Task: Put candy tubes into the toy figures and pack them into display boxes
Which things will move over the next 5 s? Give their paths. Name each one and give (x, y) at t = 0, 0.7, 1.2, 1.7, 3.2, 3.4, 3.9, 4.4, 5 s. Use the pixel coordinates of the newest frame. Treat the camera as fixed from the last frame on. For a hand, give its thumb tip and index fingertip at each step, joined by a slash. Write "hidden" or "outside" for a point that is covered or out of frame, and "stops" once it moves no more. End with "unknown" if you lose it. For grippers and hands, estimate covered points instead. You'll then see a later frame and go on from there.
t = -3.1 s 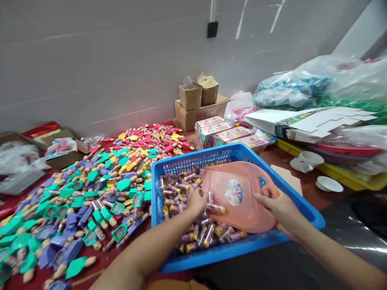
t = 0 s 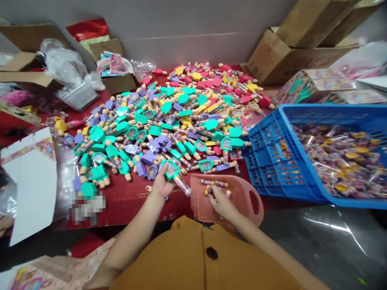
green toy figure with tube: (172, 172) (124, 187) (125, 182) stops
purple toy figure: (157, 194) (157, 194) (167, 189) (179, 211) (180, 198) (185, 201) (214, 144) stops
purple toy figure: hidden (163, 167) (163, 167) (163, 167) (163, 167) (163, 167) (166, 164) (180, 193) (191, 204)
yellow-capped candy tube: hidden hidden (188, 183) (191, 205) (185, 195) (190, 198) (205, 154) stops
yellow-capped candy tube: hidden hidden hidden hidden hidden hidden (205, 180) (210, 183) (209, 204)
left hand: (167, 162)/(171, 162) (131, 186)/(130, 184) (163, 196)/(168, 187) (190, 214)/(188, 207) (175, 197)/(180, 196) (179, 193)/(183, 191) (170, 168)/(167, 162) (185, 199)/(182, 186) (191, 210)/(190, 203)

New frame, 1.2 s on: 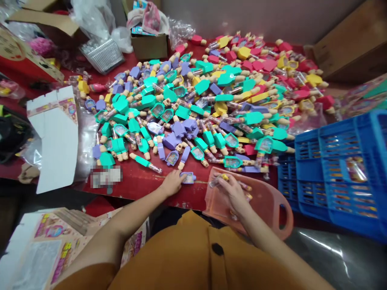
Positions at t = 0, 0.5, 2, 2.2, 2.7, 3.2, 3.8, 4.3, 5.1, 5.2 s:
purple toy figure: (188, 178) (218, 212) (206, 192) (209, 196) (256, 140) stops
purple toy figure: (186, 154) (186, 154) (186, 154) (186, 154) (191, 151) (212, 188) (225, 204) (223, 196) (222, 200) (227, 190)
yellow-capped candy tube: (220, 179) (238, 210) (221, 193) (226, 197) (243, 149) stops
yellow-capped candy tube: hidden hidden hidden hidden (229, 176) (247, 185) (245, 209) (242, 200) (244, 201) (252, 192)
left hand: (181, 183)/(187, 175) (229, 218)/(219, 205) (202, 190)/(207, 190) (205, 186)/(209, 185) (193, 156)/(192, 148) (219, 197)/(211, 180) (223, 211)/(221, 202) (218, 195)/(218, 190) (225, 201)/(221, 192) (224, 195)/(223, 186)
right hand: (218, 178)/(215, 176) (233, 213)/(224, 203) (213, 201)/(222, 204) (217, 193)/(225, 204) (228, 175)/(229, 176) (248, 184)/(245, 181) (248, 218)/(245, 210) (239, 193)/(241, 210) (246, 199)/(249, 215) (246, 198)/(255, 211)

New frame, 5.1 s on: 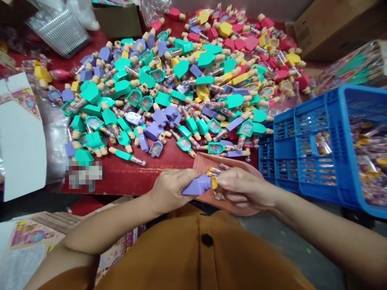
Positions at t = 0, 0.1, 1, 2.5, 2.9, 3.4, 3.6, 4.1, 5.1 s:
purple toy figure: (197, 186) (200, 175) (199, 196) (198, 161) stops
purple toy figure: (156, 149) (156, 149) (156, 149) (172, 149) (204, 163) (196, 179) (194, 191) (194, 198) (222, 116)
yellow-capped candy tube: (219, 184) (225, 174) (223, 198) (186, 170) stops
yellow-capped candy tube: hidden hidden hidden (216, 172) (216, 168) (218, 178) (216, 192) (209, 197) (222, 134)
left hand: (200, 186)/(197, 178) (197, 180)/(198, 172) (197, 197)/(197, 188) (174, 142)/(170, 142) (200, 171)/(195, 154) (205, 191)/(201, 178) (201, 206)/(197, 197) (190, 201)/(192, 193) (160, 137)/(166, 129)
right hand: (215, 182)/(222, 197) (214, 181)/(226, 192) (213, 205)/(224, 205) (208, 171)/(211, 172) (211, 159)/(207, 163) (213, 180)/(213, 176) (213, 197)/(214, 190) (201, 194)/(211, 207) (220, 140)/(214, 146)

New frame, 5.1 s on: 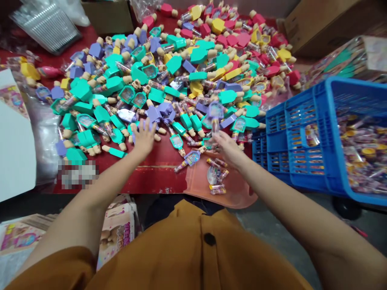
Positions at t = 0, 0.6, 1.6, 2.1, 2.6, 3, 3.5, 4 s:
purple toy figure: (215, 111) (233, 111) stops
purple toy figure: hidden (164, 146) (188, 197) (190, 190) (190, 207) (192, 184) (199, 196) (203, 189)
yellow-capped candy tube: (215, 129) (217, 116) stops
yellow-capped candy tube: hidden (214, 162) (207, 197) (207, 192) (206, 208) (209, 186) (217, 198) (219, 189)
left hand: (154, 134)/(160, 126) (168, 141)/(166, 139) (194, 206)/(191, 196) (194, 204)/(192, 193) (196, 218)/(191, 207) (195, 200)/(195, 189) (203, 205)/(198, 194) (198, 189)/(199, 184)
right hand: (213, 135)/(208, 141) (212, 164)/(212, 163) (200, 202)/(206, 206) (203, 200)/(209, 196) (205, 209)/(211, 212) (201, 193)/(211, 190) (215, 199)/(211, 193) (213, 193)/(220, 194)

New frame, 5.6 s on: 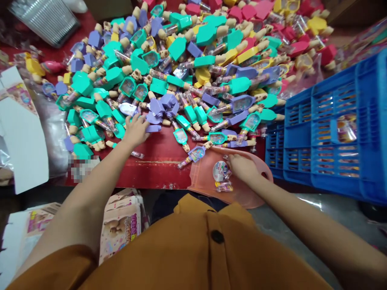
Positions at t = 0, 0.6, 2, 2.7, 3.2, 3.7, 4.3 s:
purple toy figure: (140, 131) (193, 178) (194, 199) (192, 203) (240, 89) (252, 78) (252, 78)
purple toy figure: hidden (156, 107) (156, 107) (156, 107) (156, 107) (164, 123) (182, 160)
yellow-capped candy tube: (229, 160) (226, 183) (212, 199) (213, 203) (232, 113) (234, 92) (234, 92)
yellow-capped candy tube: hidden hidden (228, 172) (228, 172) (228, 172) (228, 167) (195, 154)
left hand: (149, 133)/(152, 125) (197, 192)/(197, 181) (199, 210)/(195, 197) (198, 217)/(196, 210) (156, 126)/(154, 116) unknown
right hand: (225, 160)/(227, 160) (222, 190)/(218, 182) (205, 204)/(206, 207) (208, 212)/(219, 216) (232, 128)/(226, 130) (229, 170)/(225, 170) (199, 160)/(202, 158)

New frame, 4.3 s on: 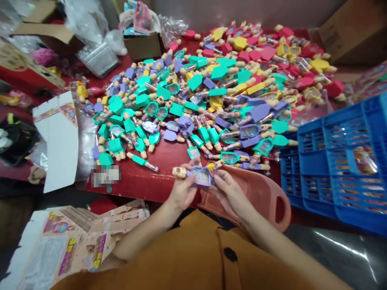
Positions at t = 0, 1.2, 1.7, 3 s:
purple toy figure: (200, 176) (209, 223) (204, 208) (251, 124)
yellow-capped candy tube: (216, 171) (232, 231) (225, 214) (240, 138)
left hand: (196, 173)/(191, 170) (216, 245)/(210, 229) (205, 229)/(201, 211) (169, 141)/(168, 134)
right hand: (215, 177)/(216, 175) (228, 238)/(233, 229) (214, 221)/(222, 222) (245, 141)/(240, 145)

